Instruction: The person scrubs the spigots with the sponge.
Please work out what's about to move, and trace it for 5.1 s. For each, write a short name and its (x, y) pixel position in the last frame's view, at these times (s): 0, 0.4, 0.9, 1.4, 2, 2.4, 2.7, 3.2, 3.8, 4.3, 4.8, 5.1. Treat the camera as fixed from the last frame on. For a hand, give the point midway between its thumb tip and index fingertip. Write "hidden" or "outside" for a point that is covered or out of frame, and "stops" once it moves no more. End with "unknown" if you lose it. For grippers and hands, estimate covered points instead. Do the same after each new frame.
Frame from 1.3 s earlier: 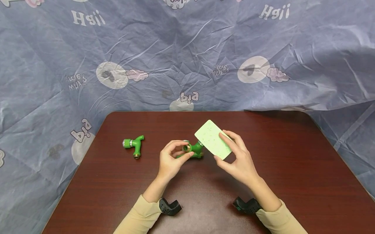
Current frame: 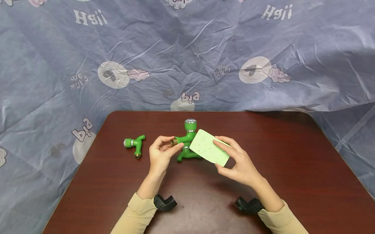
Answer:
light green sponge: (210, 148) (210, 148) (215, 144) (219, 140) (228, 133) (226, 135) (228, 134) (228, 134) (227, 135) (224, 139) stops
green spigot: (187, 136) (190, 138) (191, 138) (197, 146) (202, 146) (202, 147) (203, 147) (201, 149) (199, 142) stops
left hand: (182, 143) (186, 144) (186, 144) (192, 148) (193, 149) (195, 150) (195, 150) (193, 146) stops
right hand: (219, 154) (220, 154) (225, 151) (229, 146) (238, 139) (237, 139) (239, 138) (238, 138) (236, 139) (232, 142) stops

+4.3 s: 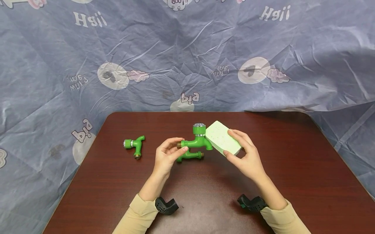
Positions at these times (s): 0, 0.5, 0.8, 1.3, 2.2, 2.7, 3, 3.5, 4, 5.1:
left hand: (189, 144) (191, 147) (190, 145) (191, 147) (189, 146) (193, 151) (193, 150) (193, 150) (193, 149) (196, 151)

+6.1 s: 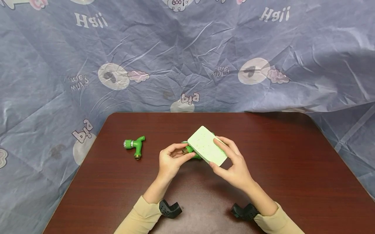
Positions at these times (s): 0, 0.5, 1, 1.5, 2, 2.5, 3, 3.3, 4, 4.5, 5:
light green sponge: (207, 146) (217, 140) (214, 142) (210, 144) (212, 143) (215, 141) (225, 136) (223, 137) (223, 137) (212, 144) (214, 143)
green spigot: (191, 150) (197, 146) (192, 144) (192, 147) (194, 148) (192, 142) (195, 138) (196, 138) (195, 138) (190, 144) (193, 145)
left hand: (194, 150) (195, 149) (192, 147) (194, 149) (195, 150) (191, 146) (188, 145) (187, 144) (186, 143) (190, 145) (191, 146)
right hand: (217, 153) (225, 147) (223, 148) (220, 151) (221, 150) (224, 148) (233, 142) (232, 143) (232, 143) (221, 151) (223, 149)

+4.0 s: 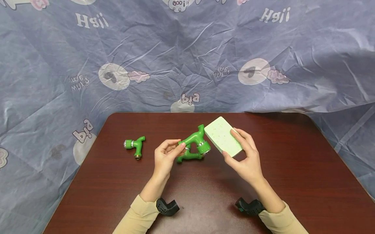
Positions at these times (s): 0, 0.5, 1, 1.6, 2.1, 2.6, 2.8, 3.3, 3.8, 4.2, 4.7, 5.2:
light green sponge: (223, 137) (212, 144) (214, 143) (215, 145) (223, 137) (220, 142) (218, 144) (220, 144) (222, 142) (223, 139) (224, 135) (215, 145)
green spigot: (196, 138) (191, 144) (193, 145) (191, 135) (193, 135) (189, 133) (187, 132) (189, 133) (189, 133) (190, 133) (195, 138) (191, 136)
left hand: (186, 143) (191, 145) (192, 146) (184, 141) (183, 140) (179, 139) (178, 138) (180, 138) (183, 141) (183, 142) (189, 145) (186, 144)
right hand: (232, 143) (221, 151) (223, 149) (225, 151) (232, 144) (228, 147) (226, 148) (227, 148) (230, 146) (233, 144) (233, 143) (225, 151)

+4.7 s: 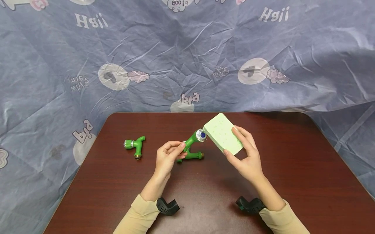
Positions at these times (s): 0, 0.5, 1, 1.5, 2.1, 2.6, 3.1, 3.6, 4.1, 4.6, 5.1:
light green sponge: (223, 135) (214, 145) (204, 156) (202, 156) (206, 155) (221, 137) (224, 134) (227, 131) stops
green spigot: (195, 138) (190, 136) (195, 136) (196, 137) (192, 136) (191, 136) (194, 139) (179, 129) (169, 129) (168, 137) (167, 140)
left hand: (188, 144) (186, 143) (188, 143) (187, 143) (185, 142) (185, 142) (187, 143) (173, 136) (165, 136) (167, 142) (167, 144)
right hand: (232, 142) (225, 150) (215, 160) (212, 161) (216, 159) (231, 143) (233, 140) (236, 138) unknown

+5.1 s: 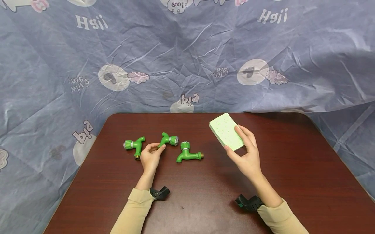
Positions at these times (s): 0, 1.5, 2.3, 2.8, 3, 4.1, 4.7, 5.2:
light green sponge: (227, 132) (226, 133) (226, 133) (226, 133) (226, 133) (214, 140) (215, 140) (205, 147)
green spigot: (137, 145) (137, 145) (136, 140) (136, 139) (135, 140) (191, 141) (196, 144) (191, 154)
left hand: (166, 144) (137, 141) (142, 145) (138, 146) (138, 145) (190, 150) (194, 153) (198, 155)
right hand: (235, 138) (235, 138) (235, 139) (235, 138) (235, 138) (223, 146) (222, 145) (214, 153)

